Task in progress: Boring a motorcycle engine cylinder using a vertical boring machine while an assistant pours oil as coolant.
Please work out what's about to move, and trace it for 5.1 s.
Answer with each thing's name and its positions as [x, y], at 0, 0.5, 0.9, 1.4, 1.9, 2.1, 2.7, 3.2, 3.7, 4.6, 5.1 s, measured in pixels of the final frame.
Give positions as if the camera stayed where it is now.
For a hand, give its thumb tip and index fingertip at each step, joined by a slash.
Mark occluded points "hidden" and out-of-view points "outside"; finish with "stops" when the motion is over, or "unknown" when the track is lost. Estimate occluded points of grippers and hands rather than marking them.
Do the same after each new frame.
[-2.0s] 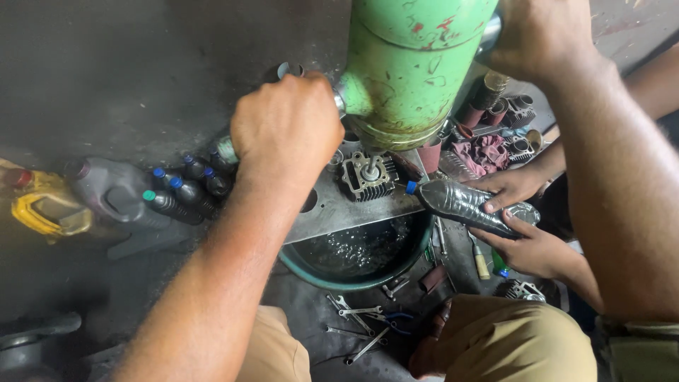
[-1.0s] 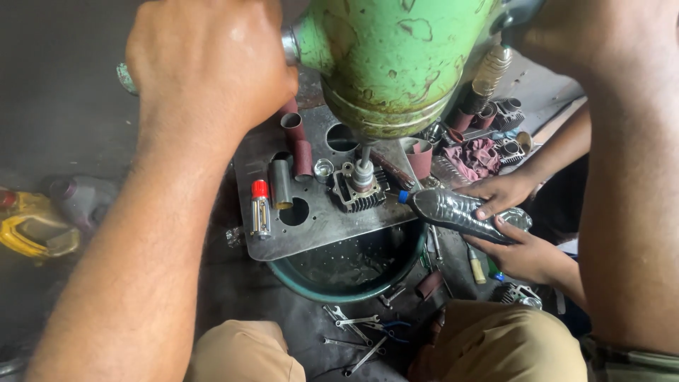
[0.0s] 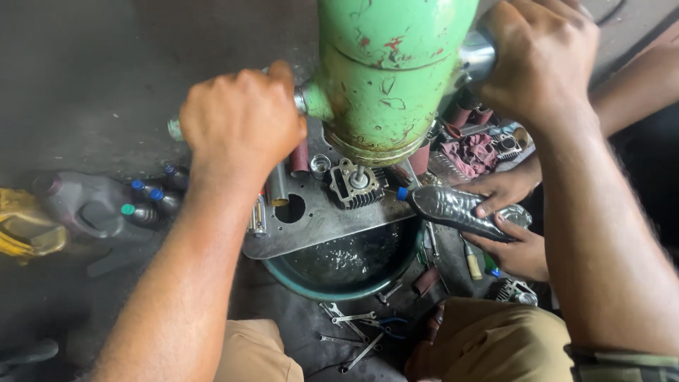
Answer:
green two-handled boring drill: [387, 69] [401, 55] [400, 43] [390, 59] [387, 66] [392, 68] [405, 31] [406, 43] [407, 67] [404, 39] [387, 50]
left hand: [286, 108]/[269, 94] [293, 97]/[282, 90] [269, 68]/[260, 52] [282, 92]/[248, 54] [278, 107]/[265, 89] [289, 117]/[284, 113] [276, 89]/[262, 74] [279, 97]/[265, 65] [296, 115]/[286, 108] [272, 88]/[262, 68] [269, 99]/[269, 62]
right hand: [501, 51]/[498, 35] [494, 45]/[510, 8] [518, 31]/[543, 2] [529, 46]/[538, 18] [499, 63]/[503, 53] [473, 51]/[484, 36] [511, 29]/outside [531, 44]/[550, 39] [499, 73]/[510, 53] [516, 31]/outside [531, 59]/[540, 54]

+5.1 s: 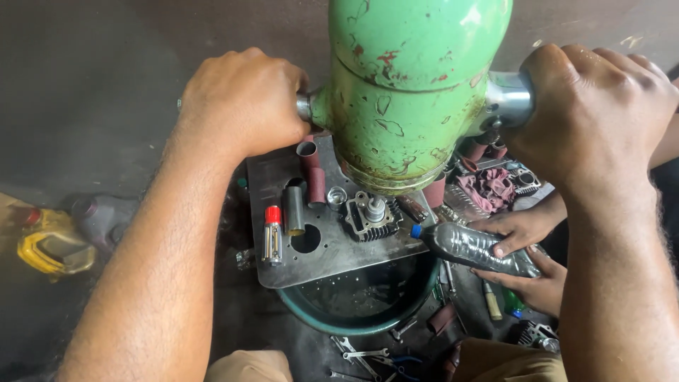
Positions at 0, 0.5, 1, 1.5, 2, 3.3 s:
green two-handled boring drill: [406, 85] [410, 106] [412, 74] [410, 82] [405, 97] [413, 79]
honing tool wrapped in maroon sandpaper: [375, 209] [376, 210] [378, 204] [369, 201] [368, 205] [385, 197]
left hand: [296, 125]/[298, 92] [311, 160]/[309, 150] [303, 121]/[292, 108] [294, 97]/[289, 61] [295, 129]/[298, 100] [303, 104]/[299, 88]
right hand: [543, 96]/[551, 91] [489, 116]/[501, 90] [504, 77]/[516, 48] [539, 103]/[543, 69] [524, 103]/[530, 103] unknown

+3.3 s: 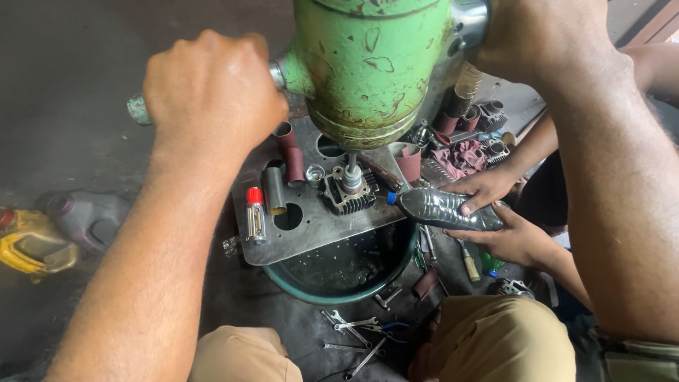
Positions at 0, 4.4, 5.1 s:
green two-handled boring drill: [369, 53] [332, 8] [326, 49]
left hand: [256, 88]/[249, 71] [322, 69]/outside [366, 197]/[340, 154]

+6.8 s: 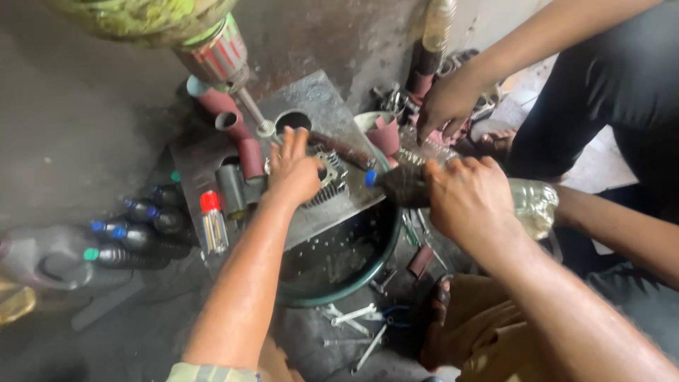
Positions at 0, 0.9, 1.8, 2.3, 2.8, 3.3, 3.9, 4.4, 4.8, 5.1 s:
blue-capped plastic bottle of dark oil: [462, 193] [455, 185] [415, 177] [431, 186] [437, 188] [442, 177] [445, 182] [444, 182] [439, 182] [420, 161]
small silver piston: hidden hidden [278, 172] [301, 172] [304, 183] [311, 175] [302, 178] [303, 182] [304, 182] [300, 146]
left hand: [309, 182]/[314, 179] [293, 177]/[301, 171] [276, 179]/[283, 166] [306, 184]/[299, 158] [316, 197]/[312, 169] [325, 187]/[318, 161] [293, 145]/[314, 158] [321, 169]/[309, 175] [318, 172]/[309, 171] [311, 155]/[311, 141]
right hand: [445, 196]/[439, 177] [442, 204]/[440, 172] [412, 210]/[421, 166] [415, 197]/[404, 163] [424, 191]/[410, 170] [429, 181]/[420, 164] [430, 188]/[417, 169] [423, 181]/[419, 168] [419, 184]/[415, 168] [403, 184]/[417, 143]

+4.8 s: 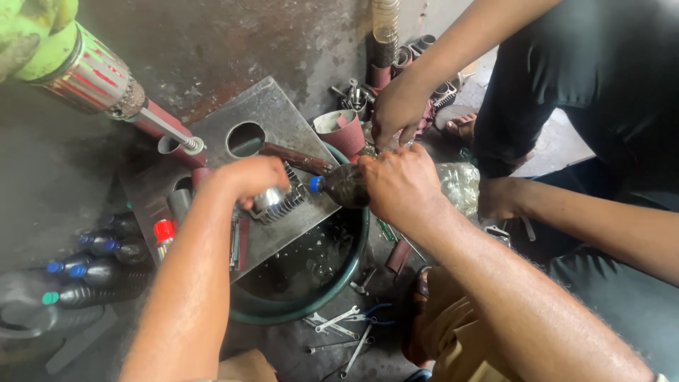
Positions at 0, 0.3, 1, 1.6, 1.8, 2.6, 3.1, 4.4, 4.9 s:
blue-capped plastic bottle of dark oil: [397, 187] [374, 167] [365, 151] [354, 134] [350, 137] [361, 131] [306, 96] [228, 107] [228, 107]
small silver piston: [269, 196] [259, 159] [271, 191] [265, 186] [260, 190] hidden hidden hidden hidden
dark brown stick: [297, 159] [297, 159] [297, 159] [297, 159] [297, 159] [297, 159] [297, 159] [268, 190] [235, 144]
left hand: [281, 185]/[273, 184] [271, 169]/[270, 154] [287, 197]/[270, 165] [289, 207]/[277, 178] [285, 211]/[272, 188] [282, 226]/[281, 216] [296, 229]/[286, 214] [283, 210]/[270, 181] [302, 195]/[278, 181]
right hand: [379, 189]/[374, 173] [364, 191]/[372, 148] [364, 182]/[380, 135] [354, 170]/[371, 122] [355, 170]/[375, 118] [356, 175]/[386, 126] [304, 129]/[320, 83] [288, 199]/[270, 177] [214, 118]/[249, 108]

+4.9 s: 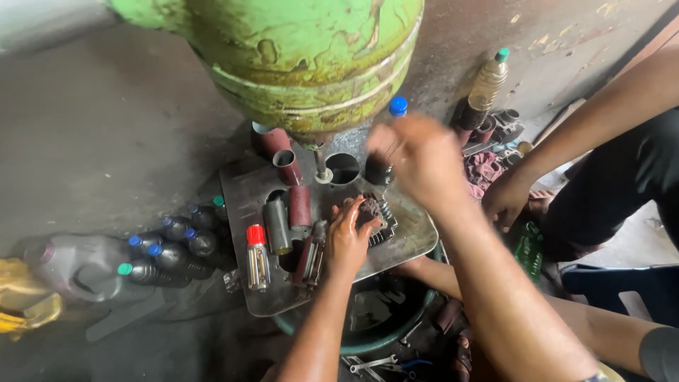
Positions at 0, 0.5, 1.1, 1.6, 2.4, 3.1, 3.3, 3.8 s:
metal honing tool with red cap: [257, 256] [257, 256] [278, 269] [266, 239] [379, 220] [372, 209] [369, 210] [362, 211]
dark brown stick: [384, 170] [407, 184] [414, 199] [409, 198] [412, 205] hidden hidden hidden
left hand: [379, 220]/[359, 201] [382, 195]/[369, 183] [291, 231]/[264, 213] [277, 250]/[262, 250] [379, 229]/[372, 208] [379, 220]/[357, 188] [381, 223]/[350, 181] [375, 229]/[362, 205]
right hand: [366, 142]/[390, 139] [401, 194]/[398, 151] [422, 222]/[424, 192] [418, 224]/[427, 186] [425, 193]/[433, 166] [374, 211]/[370, 207] [366, 212]/[375, 201] [359, 211]/[375, 197]

